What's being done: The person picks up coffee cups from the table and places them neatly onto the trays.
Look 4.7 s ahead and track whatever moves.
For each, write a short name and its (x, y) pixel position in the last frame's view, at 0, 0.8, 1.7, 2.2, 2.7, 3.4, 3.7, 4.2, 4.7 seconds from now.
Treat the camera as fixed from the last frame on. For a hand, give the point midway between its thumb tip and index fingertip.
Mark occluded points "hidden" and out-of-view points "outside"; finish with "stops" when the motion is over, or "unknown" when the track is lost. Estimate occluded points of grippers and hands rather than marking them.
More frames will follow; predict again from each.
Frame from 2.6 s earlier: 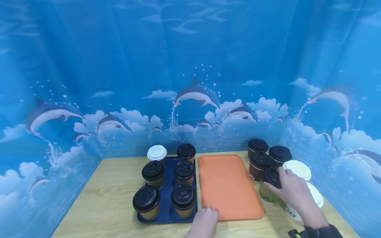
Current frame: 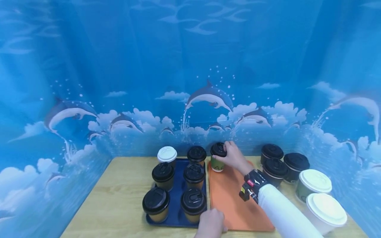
dark brown paper cup with black lid: (274, 173) (274, 173) (274, 173) (272, 175) (273, 176) (248, 172) (230, 176) (220, 177) (218, 177)
right hand: (219, 154) (216, 156) (259, 158) (272, 167) (273, 168) (247, 165) (229, 169) (217, 170) (216, 171)

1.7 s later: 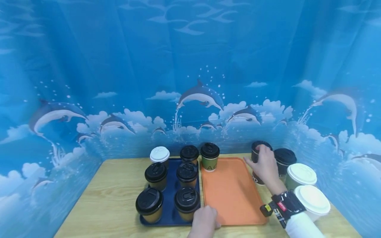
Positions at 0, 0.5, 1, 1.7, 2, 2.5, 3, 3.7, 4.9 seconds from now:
dark brown paper cup with black lid: (260, 173) (262, 170) (263, 171) (240, 168) (222, 173) (212, 174) (210, 174) (211, 176) (213, 172)
right hand: (249, 154) (262, 162) (263, 163) (239, 162) (221, 166) (210, 167) (209, 168) (210, 169) (310, 194)

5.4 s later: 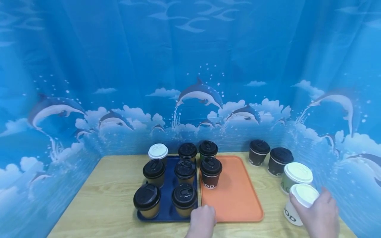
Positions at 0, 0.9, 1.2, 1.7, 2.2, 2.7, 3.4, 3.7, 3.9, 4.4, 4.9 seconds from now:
white paper cup with white lid: (301, 204) (221, 191) (216, 193) (214, 194) (214, 194) stops
left hand: (211, 220) (212, 229) (210, 228) (209, 229) (206, 227) (206, 227) (206, 226) (206, 224) (206, 224) (206, 224) (209, 226)
right hand: (307, 192) (220, 184) (214, 186) (212, 187) (213, 188) (218, 190) (214, 191) (214, 192) (214, 192) (213, 193) (232, 180)

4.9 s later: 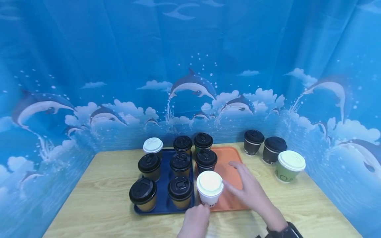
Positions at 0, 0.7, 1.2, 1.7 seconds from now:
right hand: (226, 172) (290, 156) (288, 159) unknown

